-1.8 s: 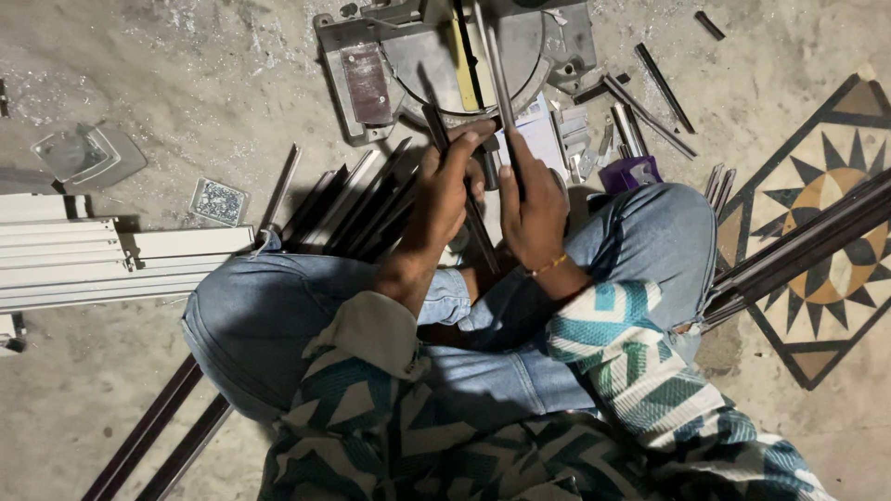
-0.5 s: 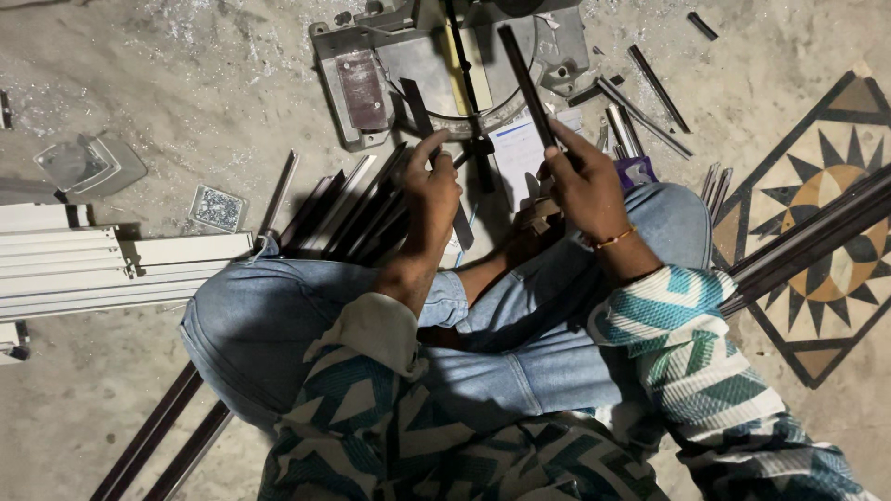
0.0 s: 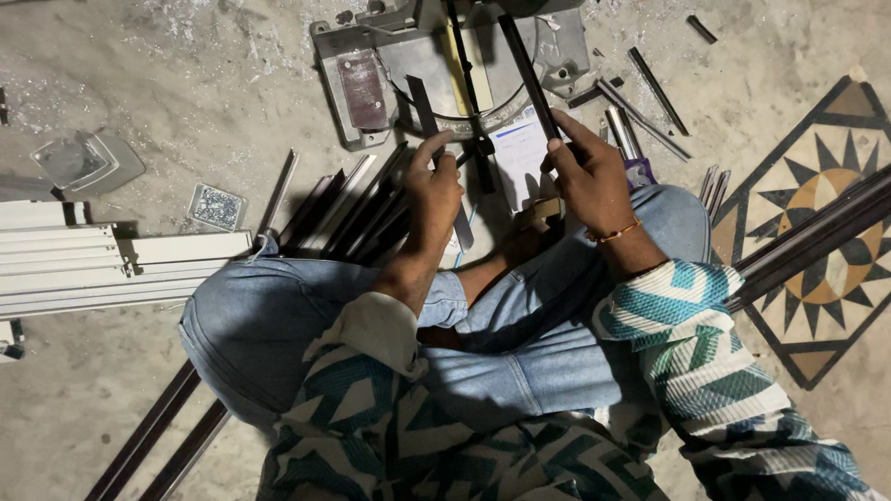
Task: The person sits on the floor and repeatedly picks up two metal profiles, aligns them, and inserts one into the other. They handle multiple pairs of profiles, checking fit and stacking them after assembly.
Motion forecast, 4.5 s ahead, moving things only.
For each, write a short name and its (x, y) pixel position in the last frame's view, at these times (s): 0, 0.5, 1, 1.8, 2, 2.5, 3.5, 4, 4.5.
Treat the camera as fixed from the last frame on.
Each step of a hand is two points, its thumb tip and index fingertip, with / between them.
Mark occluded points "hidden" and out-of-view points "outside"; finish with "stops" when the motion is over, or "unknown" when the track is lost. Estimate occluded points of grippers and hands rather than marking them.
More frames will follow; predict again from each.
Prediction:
bunch of mitred metal profiles: (441, 163) (442, 162) (443, 162) (444, 162) (450, 167) (494, 180) stops
dark mitred metal profile: (540, 109) (549, 99) (559, 85) (578, 109) (561, 117) (543, 114) (539, 110) stops
left hand: (451, 154)/(456, 134) (453, 155)/(458, 135) (454, 156)/(459, 136) (452, 154)/(441, 124) (458, 152)/(450, 139) (515, 169)/(529, 155) (512, 165)/(525, 148) stops
right hand: (549, 143)/(550, 110) (562, 137)/(565, 107) (569, 125)/(574, 90) (582, 156)/(578, 137) (569, 177)/(562, 153) (539, 174)/(548, 146) (538, 169)/(544, 139) stops

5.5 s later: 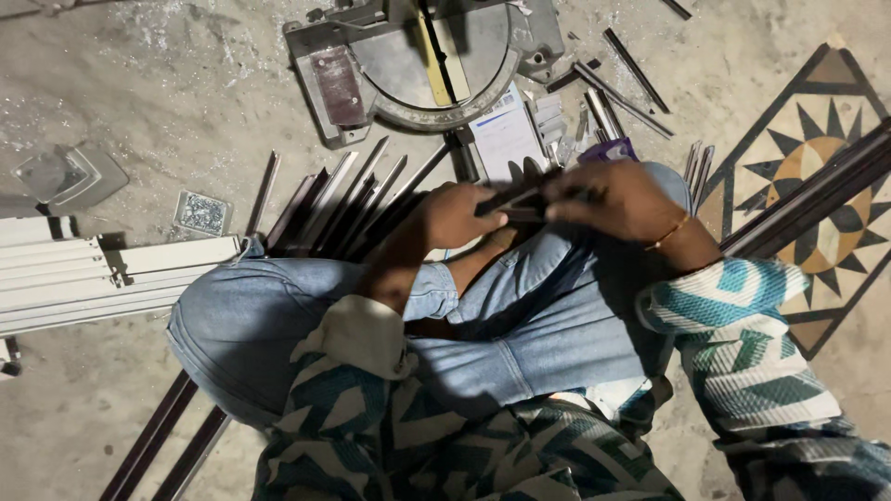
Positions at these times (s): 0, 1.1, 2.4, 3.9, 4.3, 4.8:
bunch of mitred metal profiles: (498, 212) (455, 176) (459, 158) (418, 143) (407, 135) (399, 136)
dark mitred metal profile: (536, 189) (487, 138) (492, 76) (467, 73) (462, 65) (434, 101)
left hand: (502, 217)/(494, 207) (477, 163)/(482, 152) (471, 146)/(490, 127) (435, 133)/(450, 118) (428, 127)/(443, 103) (423, 119)/(432, 108)
right hand: (562, 210)/(561, 182) (497, 159)/(499, 133) (503, 132)/(511, 83) (465, 137)/(480, 89) (458, 123)/(473, 75) (463, 182)/(455, 142)

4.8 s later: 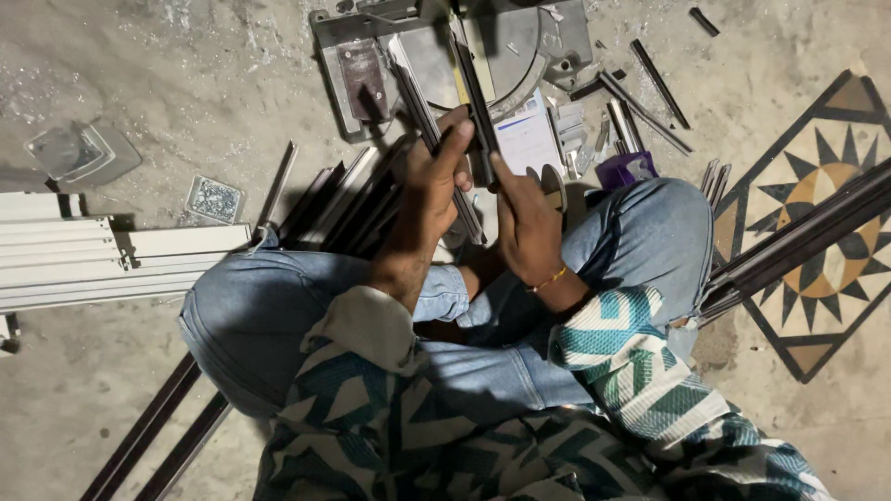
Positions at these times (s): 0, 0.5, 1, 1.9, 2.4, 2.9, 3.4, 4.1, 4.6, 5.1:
bunch of mitred metal profiles: (437, 141) (436, 143) (446, 162) (235, 136) (290, 134) (463, 174) (474, 156) (488, 152) stops
dark mitred metal profile: (479, 109) (480, 134) (469, 143) hidden hidden hidden hidden hidden hidden hidden
dark mitred metal profile: hidden hidden hidden (413, 208) (450, 225) (501, 168) (518, 117) (534, 91) stops
left hand: (465, 125)/(472, 114) (475, 134)/(478, 126) (452, 113)/(475, 122) (231, 103)/(243, 98) (302, 101)/(316, 108) (493, 156)/(492, 154) (500, 145)/(507, 137) (514, 147)/(524, 129) stops
right hand: (501, 192)/(497, 152) (497, 201)/(506, 157) (492, 180)/(475, 170) (431, 190)/(420, 172) (496, 215)/(499, 206) (548, 249)/(560, 233) (519, 185)/(528, 135) (535, 152)/(545, 103) stops

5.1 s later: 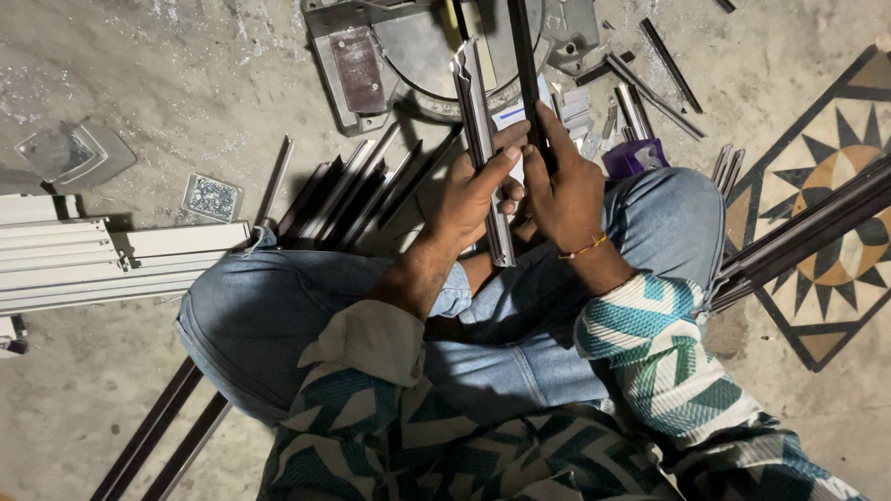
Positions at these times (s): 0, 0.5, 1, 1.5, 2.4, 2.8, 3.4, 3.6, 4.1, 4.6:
bunch of mitred metal profiles: (483, 153) (466, 153) (455, 135) (427, 121) (403, 135) (470, 170) (462, 161) stops
dark mitred metal profile: (529, 84) (518, 76) (509, 72) (474, 99) (510, 146) (574, 131) (550, 85) (550, 89) (555, 86) (554, 80)
left hand: (514, 151)/(524, 129) (498, 146)/(509, 126) (489, 135)/(496, 109) (470, 118)/(462, 100) (438, 119)/(434, 107) (505, 156)/(508, 141) (492, 150)/(497, 139) (482, 143)/(495, 139) (472, 140)/(491, 140) (471, 139)/(490, 139)
right hand: (530, 150)/(545, 101) (513, 146)/(531, 102) (501, 130)/(523, 84) (484, 179)/(492, 130) (559, 179)/(543, 166) (585, 128)/(565, 124) (563, 123)/(561, 102) (564, 131)/(560, 110) (573, 130)/(571, 109) (571, 127)/(570, 103)

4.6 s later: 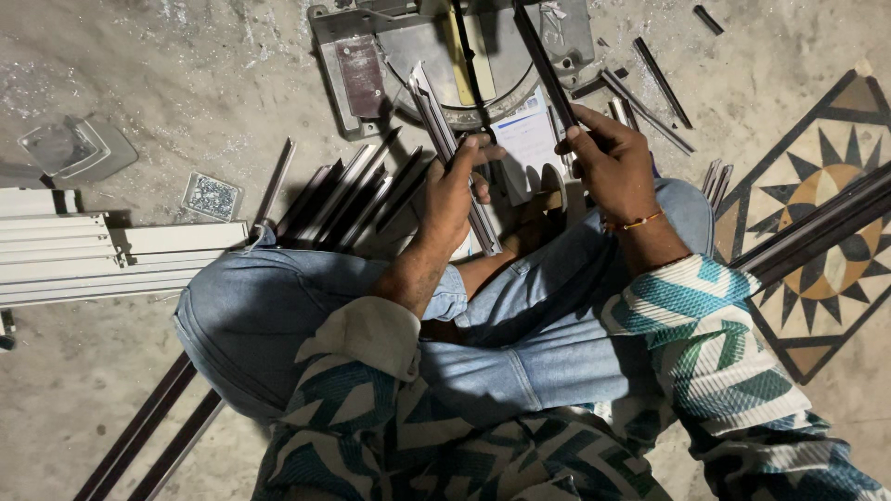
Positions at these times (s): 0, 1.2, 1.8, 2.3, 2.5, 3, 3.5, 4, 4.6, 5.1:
bunch of mitred metal profiles: (457, 161) (455, 157) (454, 156) (453, 156) (453, 156) (452, 154) (453, 158) (457, 169) (208, 189) (248, 162)
dark mitred metal profile: (553, 88) (555, 82) (560, 75) (561, 69) (562, 64) (598, 66) (594, 118) (516, 154) (210, 178) (250, 152)
slim dark and silver metal profile: (402, 196) (402, 196) (402, 196) (402, 196) (402, 196) hidden hidden hidden (417, 184) (404, 174)
left hand: (472, 141)/(490, 142) (472, 139)/(489, 142) (471, 138)/(487, 140) (470, 138)/(487, 140) (469, 139)/(486, 139) (469, 138)/(486, 138) (472, 139)/(488, 140) (471, 138)/(488, 141) (210, 147)/(231, 159) (268, 130)/(280, 139)
right hand: (568, 132)/(567, 110) (572, 122)/(569, 100) (577, 116)/(576, 92) (578, 111)/(577, 87) (580, 108)/(578, 83) (597, 91)/(594, 63) (602, 168)/(592, 143) (533, 202)/(536, 173) (433, 200)/(419, 177) (419, 192)/(420, 187)

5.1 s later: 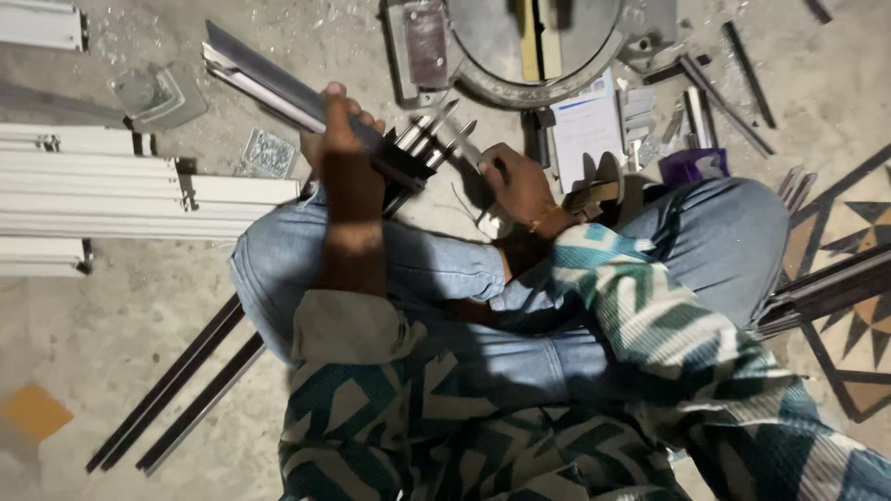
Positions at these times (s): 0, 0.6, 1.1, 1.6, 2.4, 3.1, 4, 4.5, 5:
bunch of mitred metal profiles: (315, 116) (472, 153) (498, 149) (499, 146) (498, 145) (498, 143) (459, 127) (430, 116) (503, 159)
dark mitred metal profile: (317, 106) (477, 149) (505, 144) (506, 140) (506, 141) (505, 139) (464, 123) (435, 107) (510, 157)
slim dark and silver metal profile: (462, 143) (521, 158) (621, 79) (619, 67) (607, 73) (593, 65) (533, 93) (511, 159) (634, 147)
left hand: (336, 85)/(347, 96) (510, 142)/(507, 140) (532, 150)/(534, 130) (532, 149)/(533, 130) (532, 149)/(533, 130) (532, 148)/(533, 129) (486, 114)/(492, 104) (460, 108)/(463, 81) (544, 164)/(537, 160)
right hand: (475, 164)/(476, 159) (533, 213)/(545, 181) (607, 140)/(619, 99) (611, 126)/(619, 83) (593, 130)/(610, 90) (571, 132)/(595, 91) (544, 176)/(569, 127) (548, 214)/(551, 189) (617, 143)/(596, 121)

